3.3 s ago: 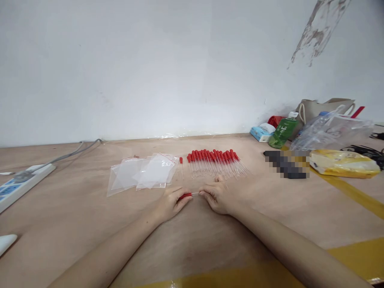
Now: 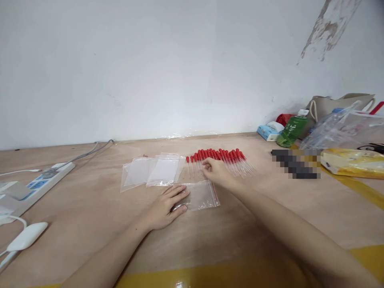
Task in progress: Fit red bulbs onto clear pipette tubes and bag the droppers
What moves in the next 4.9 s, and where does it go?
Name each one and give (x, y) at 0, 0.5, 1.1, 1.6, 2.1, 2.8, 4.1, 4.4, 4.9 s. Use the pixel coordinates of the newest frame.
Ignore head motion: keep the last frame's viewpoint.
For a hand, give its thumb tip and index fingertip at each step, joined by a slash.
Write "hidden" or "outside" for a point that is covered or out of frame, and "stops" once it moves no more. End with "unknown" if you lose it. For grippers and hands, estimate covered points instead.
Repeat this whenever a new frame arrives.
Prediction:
clear dropper with red bulb: (193, 164) (193, 164) (193, 164) (193, 164) (193, 164) (193, 164) (240, 176) (232, 177) (215, 187)
clear dropper with red bulb: (188, 164) (206, 169) (232, 176) (217, 186) (209, 190) (202, 197) stops
left hand: (185, 208)/(191, 192) (182, 205)/(190, 193) (183, 203)/(189, 192) (186, 207)/(188, 187) (189, 207)/(190, 187) (186, 203)/(192, 192) (186, 203)/(192, 192) (186, 204)/(192, 192) (186, 203)/(190, 184)
right hand: (204, 170)/(202, 167) (188, 165)/(190, 157) (229, 174)/(239, 165) (223, 185)/(226, 182) (216, 190)/(217, 187) (219, 182)/(218, 184) (236, 171)/(246, 164) (230, 174)/(237, 170) (223, 185)/(223, 181)

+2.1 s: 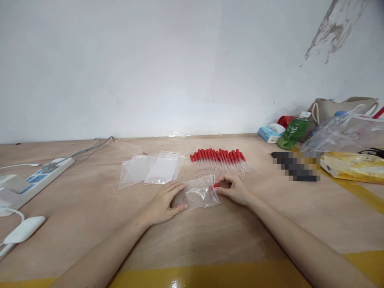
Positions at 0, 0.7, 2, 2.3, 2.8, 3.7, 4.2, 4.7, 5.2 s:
clear dropper with red bulb: (193, 163) (193, 163) (239, 176) (230, 177) (213, 186) (200, 194) stops
clear dropper with red bulb: (207, 189) (200, 196) stops
clear dropper with red bulb: hidden hidden hidden hidden hidden hidden hidden (232, 171) (229, 180)
right hand: (214, 189)/(216, 187) (218, 182)/(217, 183) (235, 171)/(246, 164) (229, 174)/(236, 170) (221, 184)/(222, 181) (225, 175)/(225, 173) (222, 161)/(220, 157) (231, 173)/(239, 157) (227, 178)/(236, 172)

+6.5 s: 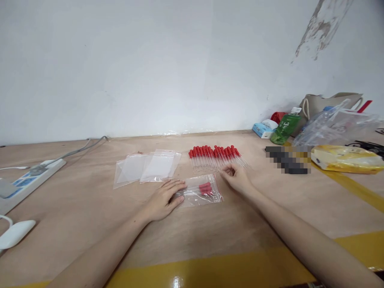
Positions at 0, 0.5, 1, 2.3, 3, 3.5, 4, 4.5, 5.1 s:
clear dropper with red bulb: hidden hidden (227, 156) (213, 181) (197, 184) stops
clear dropper with red bulb: hidden hidden hidden hidden hidden hidden (220, 153) (234, 168) (214, 178)
right hand: (223, 172)/(222, 171) (220, 156)/(219, 155) (226, 159)/(226, 151) (220, 181)/(218, 178) (216, 181)/(209, 174) (219, 159)/(219, 158) (218, 151)/(219, 155) (229, 167)/(240, 158) (219, 176)/(221, 173)

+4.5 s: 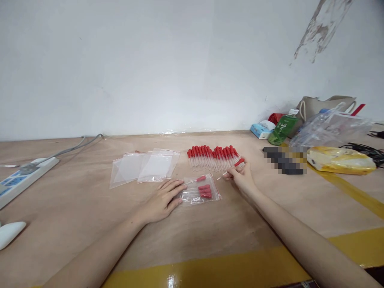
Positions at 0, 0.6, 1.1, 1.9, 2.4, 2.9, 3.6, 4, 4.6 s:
clear dropper with red bulb: (197, 192) (197, 192) (197, 193) (202, 193) (190, 164) hidden hidden hidden hidden
clear dropper with red bulb: (198, 195) (198, 195) (198, 196) (203, 197) (189, 167) hidden hidden hidden hidden
clear zip bag: (199, 190) (198, 189) (198, 190) (202, 189) (192, 160) (177, 160) stops
clear dropper with red bulb: (196, 189) (196, 189) (197, 189) (201, 188) (191, 161) hidden hidden hidden hidden
clear dropper with red bulb: (194, 182) (194, 182) (194, 182) (199, 179) (193, 154) hidden hidden hidden hidden
clear dropper with red bulb: (232, 168) (212, 179) (201, 184) (200, 183) (193, 158) hidden hidden hidden hidden
clear zip bag: hidden hidden hidden (159, 164) (152, 165) (148, 169) (198, 190) stops
clear dropper with red bulb: hidden hidden hidden hidden hidden hidden hidden (219, 154) (228, 171)
left hand: (181, 199)/(188, 187) (182, 200)/(189, 187) (182, 200)/(188, 185) (171, 184)/(173, 173) (166, 182)/(166, 174) (154, 175)/(156, 170) (183, 212)/(191, 194) (183, 210)/(190, 195) (182, 204)/(190, 197)
right hand: (227, 168)/(238, 158) (218, 176)/(219, 173) (209, 181)/(211, 180) (213, 175)/(211, 179) (206, 153)/(207, 156) (183, 171)/(183, 170) (220, 159)/(221, 160) (218, 154)/(219, 158) (222, 171)/(233, 159)

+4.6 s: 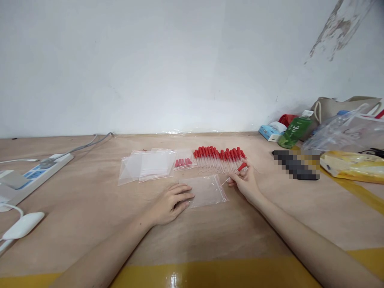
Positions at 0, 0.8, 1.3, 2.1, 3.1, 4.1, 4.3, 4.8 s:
clear dropper with red bulb: (235, 173) (218, 185) (211, 190) (214, 190) (211, 190) (207, 191) (207, 191) (208, 194)
left hand: (188, 203)/(196, 197) (189, 203)/(196, 187) (191, 204)/(198, 189) (190, 202)/(195, 189) (191, 204)/(196, 190) (191, 203)/(195, 193) (191, 204)/(194, 192) (190, 201)/(196, 189)
right hand: (229, 173)/(241, 161) (224, 187)/(224, 183) (220, 189)/(222, 187) (224, 193)/(226, 184) (219, 196)/(215, 179) (220, 188)/(226, 184) (226, 187)/(230, 180) (227, 159)/(227, 159)

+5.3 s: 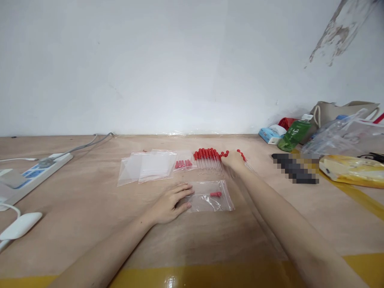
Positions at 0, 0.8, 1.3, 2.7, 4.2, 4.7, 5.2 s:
clear dropper with red bulb: hidden (235, 180) (224, 187) (208, 195) stops
clear dropper with red bulb: hidden hidden hidden hidden (222, 186) (207, 191) (206, 193)
right hand: (222, 158)/(224, 159) (234, 177)/(243, 172) (230, 187)/(230, 184) (227, 159)/(228, 163) (230, 185)/(230, 182) (224, 189)/(220, 185) (232, 161)/(235, 163)

